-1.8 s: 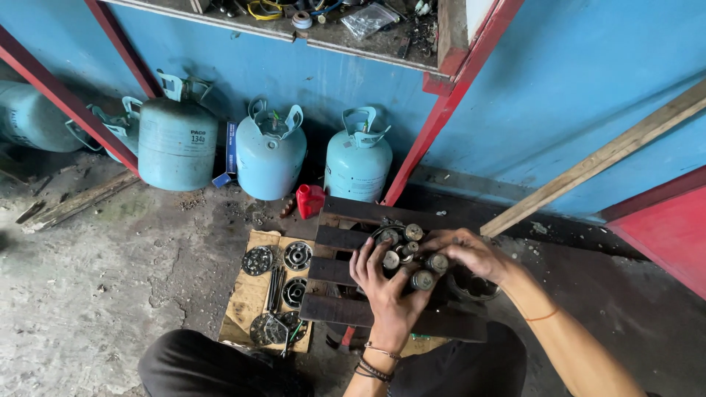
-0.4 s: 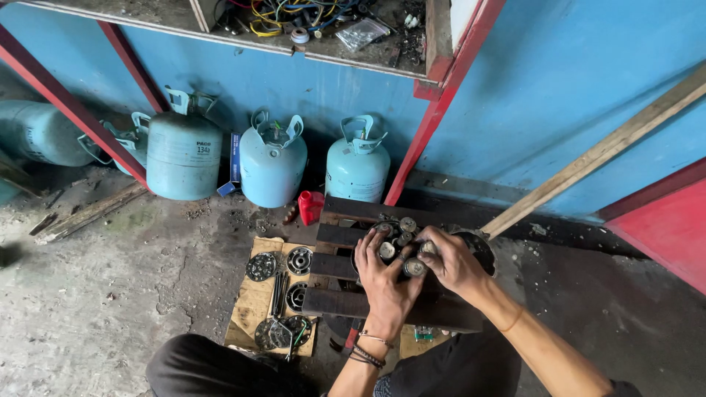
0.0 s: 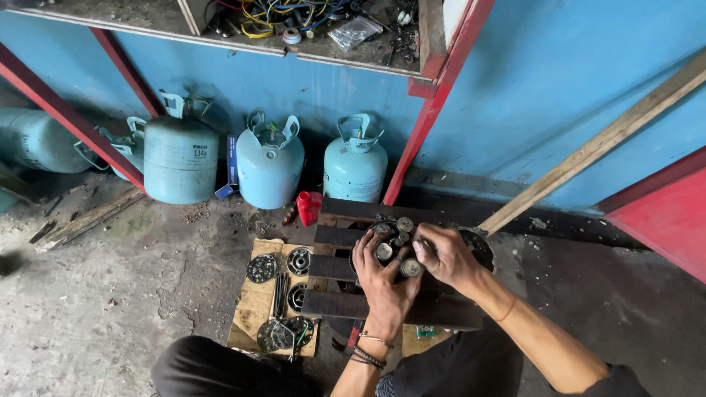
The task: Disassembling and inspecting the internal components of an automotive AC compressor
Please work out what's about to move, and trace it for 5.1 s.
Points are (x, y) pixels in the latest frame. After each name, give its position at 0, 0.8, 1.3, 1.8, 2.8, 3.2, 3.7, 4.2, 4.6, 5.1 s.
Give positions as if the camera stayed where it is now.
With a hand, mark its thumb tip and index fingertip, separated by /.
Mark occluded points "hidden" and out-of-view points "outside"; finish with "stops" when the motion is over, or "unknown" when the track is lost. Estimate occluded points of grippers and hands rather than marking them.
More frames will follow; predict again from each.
left hand: (420, 257)/(412, 253) (421, 266)/(410, 246) (424, 265)/(413, 248) (422, 263)/(412, 258) (421, 267)/(414, 253) (416, 268)/(410, 252) (420, 272)/(410, 259) (422, 262)/(408, 260) stops
right hand: (413, 245)/(417, 250) (410, 241)/(420, 242) (432, 237)/(438, 251) (415, 232)/(419, 243) (420, 242)/(417, 231) (417, 243)/(421, 238) (415, 244)/(410, 235) (410, 242)/(404, 238) (408, 242)/(404, 241) (419, 254)/(411, 244)

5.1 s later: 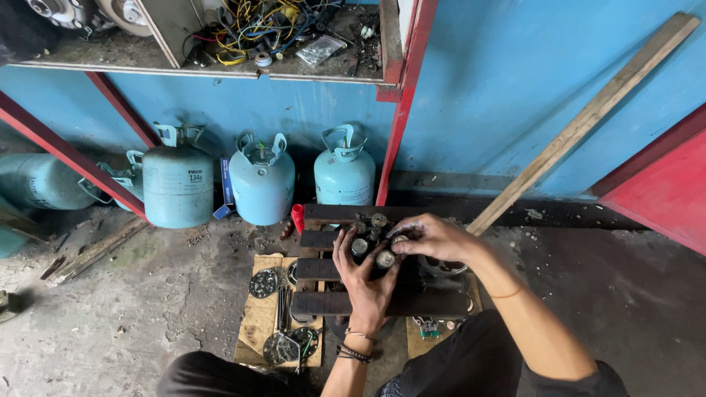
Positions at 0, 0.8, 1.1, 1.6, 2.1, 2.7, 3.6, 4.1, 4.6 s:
right hand: (398, 248)/(392, 240) (385, 226)/(387, 234) (387, 223)/(386, 230) (400, 213)/(391, 223) (393, 224)/(394, 225) (391, 233)/(394, 222) (404, 228)/(400, 221) (400, 232)/(398, 226) (400, 233)/(396, 228)

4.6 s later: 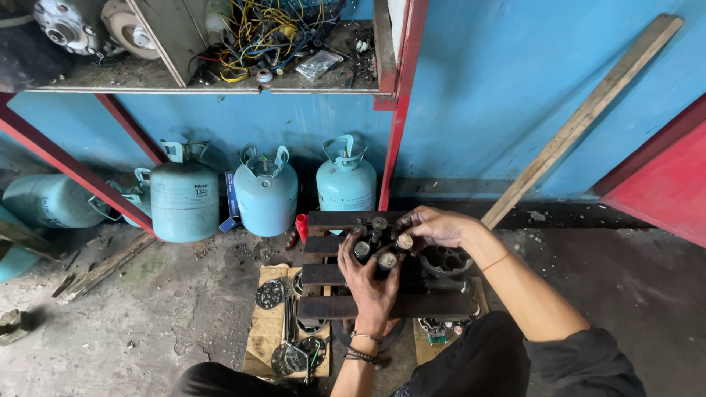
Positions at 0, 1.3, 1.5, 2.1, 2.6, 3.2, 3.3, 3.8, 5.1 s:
left hand: (400, 261)/(388, 256) (399, 268)/(389, 261) (400, 270)/(390, 259) (398, 276)/(388, 258) (395, 278)/(388, 257) (394, 279)/(388, 259) (394, 278)/(388, 258) (402, 279)/(389, 257) (385, 264)/(361, 231)
right hand: (401, 239)/(397, 234) (395, 260)/(396, 237) (400, 259)/(398, 233) (399, 257)/(399, 232) (399, 258)/(396, 232) (400, 259)/(402, 233) (400, 256)/(404, 231) (402, 255)/(403, 227) (398, 263)/(395, 241)

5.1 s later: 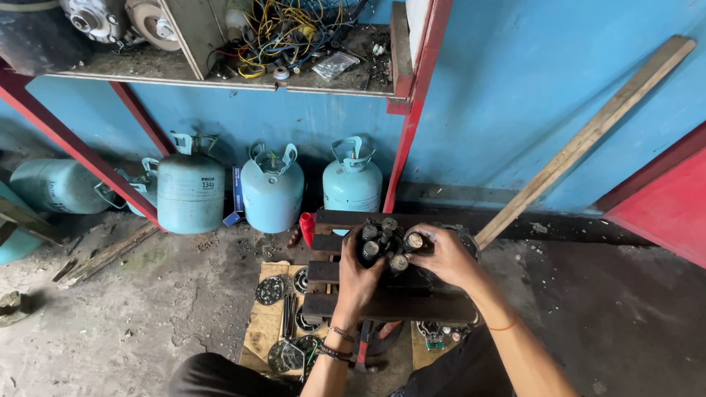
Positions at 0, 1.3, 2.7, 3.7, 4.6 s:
left hand: (391, 262)/(368, 228) (370, 278)/(352, 230) (382, 277)/(352, 242) (356, 261)/(340, 238) (360, 274)/(346, 239)

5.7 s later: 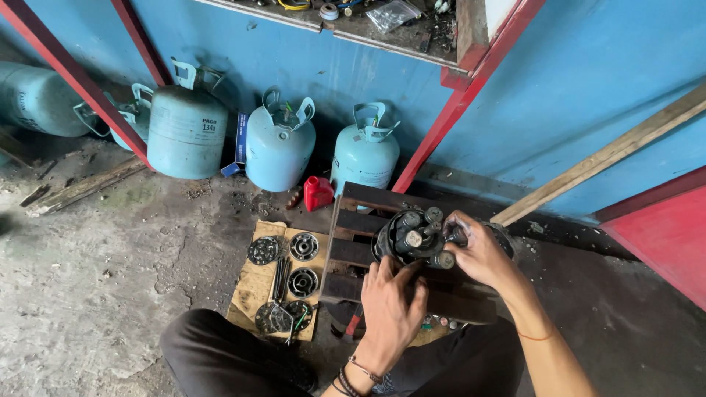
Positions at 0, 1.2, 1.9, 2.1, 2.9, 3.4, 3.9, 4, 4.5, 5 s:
left hand: (422, 281)/(419, 266) (428, 284)/(422, 263) (425, 284)/(427, 268) (423, 282)/(423, 264) (423, 282)/(425, 262) (418, 275)/(413, 247) (422, 272)/(418, 241) (421, 271)/(418, 241) (427, 252)/(417, 257) (420, 232)/(406, 248)
right hand: (447, 251)/(444, 229) (436, 259)/(437, 237) (443, 254)/(433, 241) (446, 253)/(431, 243) (450, 250)/(427, 238) (441, 246)/(423, 234) (440, 243)/(425, 227) (442, 246)/(430, 218) (436, 245)/(431, 230) (437, 245)/(432, 236)

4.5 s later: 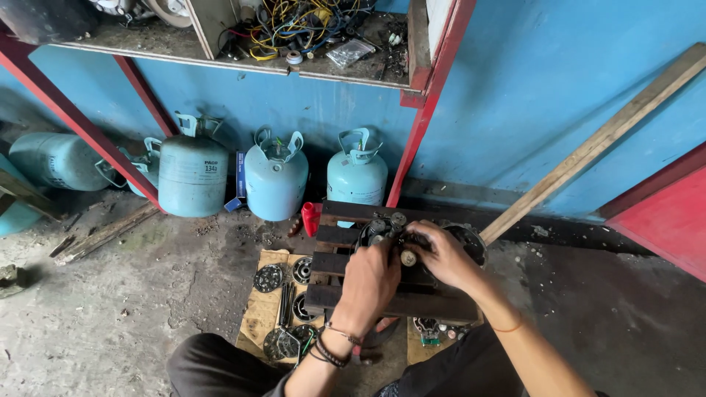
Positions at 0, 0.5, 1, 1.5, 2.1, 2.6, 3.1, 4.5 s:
left hand: (398, 256)/(391, 262) (391, 238)/(379, 254) (391, 234)/(373, 254) (393, 234)/(371, 253) (380, 255)/(380, 261) (364, 258)/(366, 264) (350, 256)/(355, 271) (351, 256)/(358, 264)
right hand: (413, 251)/(407, 237) (412, 251)/(407, 242) (415, 248)/(402, 233) (419, 252)/(403, 232) (412, 251)/(403, 223) (412, 243)/(406, 221) (413, 239)/(413, 237) (402, 236)/(404, 234)

